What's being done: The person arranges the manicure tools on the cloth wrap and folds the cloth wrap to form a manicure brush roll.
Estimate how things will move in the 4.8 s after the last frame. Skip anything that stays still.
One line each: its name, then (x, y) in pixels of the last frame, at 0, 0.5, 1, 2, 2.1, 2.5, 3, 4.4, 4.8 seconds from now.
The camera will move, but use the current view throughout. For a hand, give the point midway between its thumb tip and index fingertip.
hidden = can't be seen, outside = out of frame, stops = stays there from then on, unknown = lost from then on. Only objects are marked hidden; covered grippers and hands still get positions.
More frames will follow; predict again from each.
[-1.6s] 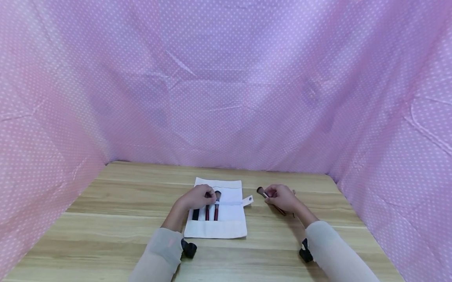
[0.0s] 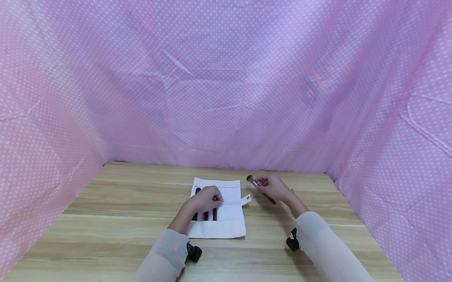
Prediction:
red-handled makeup brush: (261, 190) (244, 179) (229, 178) (224, 186) (224, 187) (225, 191) (224, 193) (224, 198) (224, 203)
right hand: (255, 186) (238, 175) (226, 172) (222, 180) (222, 180) (222, 184) (222, 186) (221, 189) (222, 192)

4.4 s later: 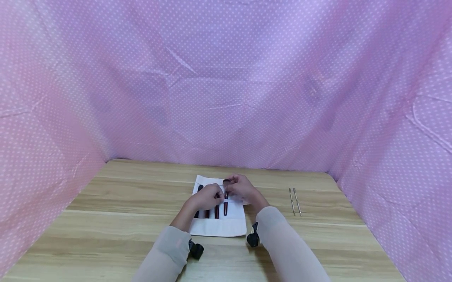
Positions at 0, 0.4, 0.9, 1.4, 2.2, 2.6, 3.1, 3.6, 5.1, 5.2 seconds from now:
red-handled makeup brush: (226, 197) (227, 201) (227, 203) (228, 208) stops
thin metal manicure tool: (297, 201) (297, 201) (297, 201) (297, 201) (297, 201) (299, 201) (300, 203) (301, 202) (279, 178) (273, 177)
left hand: (220, 203) (220, 204) (220, 204) (221, 204) (223, 202) (228, 200) (231, 205) stops
right hand: (223, 187) (224, 190) (225, 193) (248, 183) (296, 191) (297, 196) (296, 197) (295, 196) (274, 166) (268, 165)

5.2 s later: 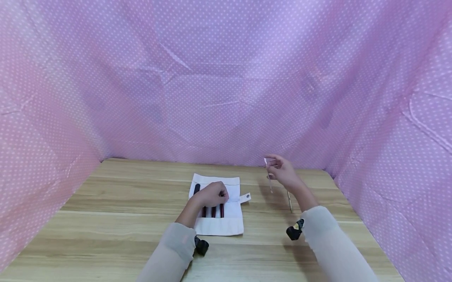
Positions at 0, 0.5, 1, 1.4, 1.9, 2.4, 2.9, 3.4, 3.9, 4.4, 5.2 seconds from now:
thin metal manicure tool: (268, 175) (243, 174) (232, 180) (231, 184) (230, 190) (230, 194) (231, 197) (230, 201) (230, 204) (230, 208) (230, 208)
right hand: (265, 163) (240, 161) (232, 168) (231, 172) (229, 178) (228, 181) (229, 183) (229, 190) (230, 194) (241, 184) (284, 182)

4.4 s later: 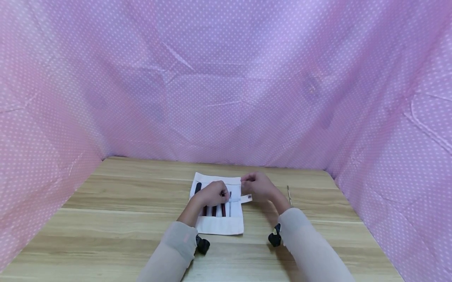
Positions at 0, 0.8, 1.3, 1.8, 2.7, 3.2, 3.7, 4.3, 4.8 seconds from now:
thin metal manicure tool: (290, 198) (290, 198) (291, 200) (291, 200) (288, 196) (273, 185) (253, 171) (241, 175) (239, 180)
right hand: (242, 184) (284, 182) (289, 190) (287, 191) (278, 187) (266, 175) (249, 161) (238, 162) (239, 168)

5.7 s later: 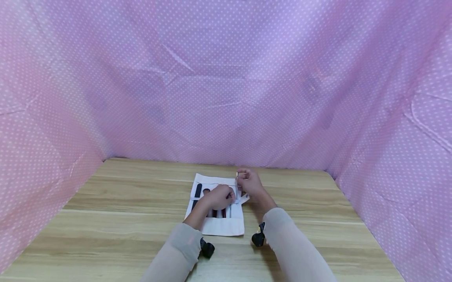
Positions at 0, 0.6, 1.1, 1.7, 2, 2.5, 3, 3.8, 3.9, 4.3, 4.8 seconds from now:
red-handled makeup brush: (224, 212) (224, 212) (224, 212) (224, 212) (224, 212) (224, 212) (224, 212) (224, 212) (224, 212) (224, 212) (228, 203)
thin metal manicure tool: (237, 189) (236, 192) (236, 196) (236, 202) (236, 205) (236, 206) (236, 206) (236, 206) (236, 206) (236, 206) (238, 200)
left hand: (231, 203) (231, 203) (231, 203) (231, 203) (232, 204) (231, 204) (232, 204) (224, 192) (222, 191) (216, 188) (214, 190)
right hand: (236, 177) (235, 182) (234, 184) (236, 189) (237, 193) (236, 194) (239, 190) (243, 185) (242, 188) (234, 200) (223, 228)

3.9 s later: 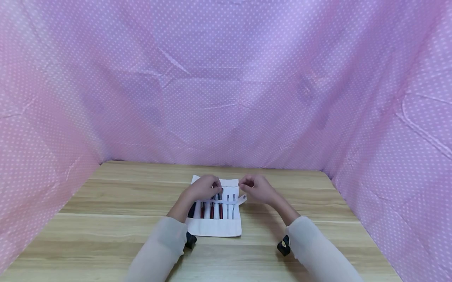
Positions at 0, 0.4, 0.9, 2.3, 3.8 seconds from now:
white cloth wrap: (214, 208) (214, 208) (213, 207) (217, 211) (224, 217)
thin metal manicure tool: (233, 207) (233, 207) (234, 200) (233, 198) (230, 196)
left hand: (219, 191) (212, 189) (211, 191) (195, 210) (200, 224)
right hand: (239, 188) (231, 201) (219, 229) (242, 222) (245, 215)

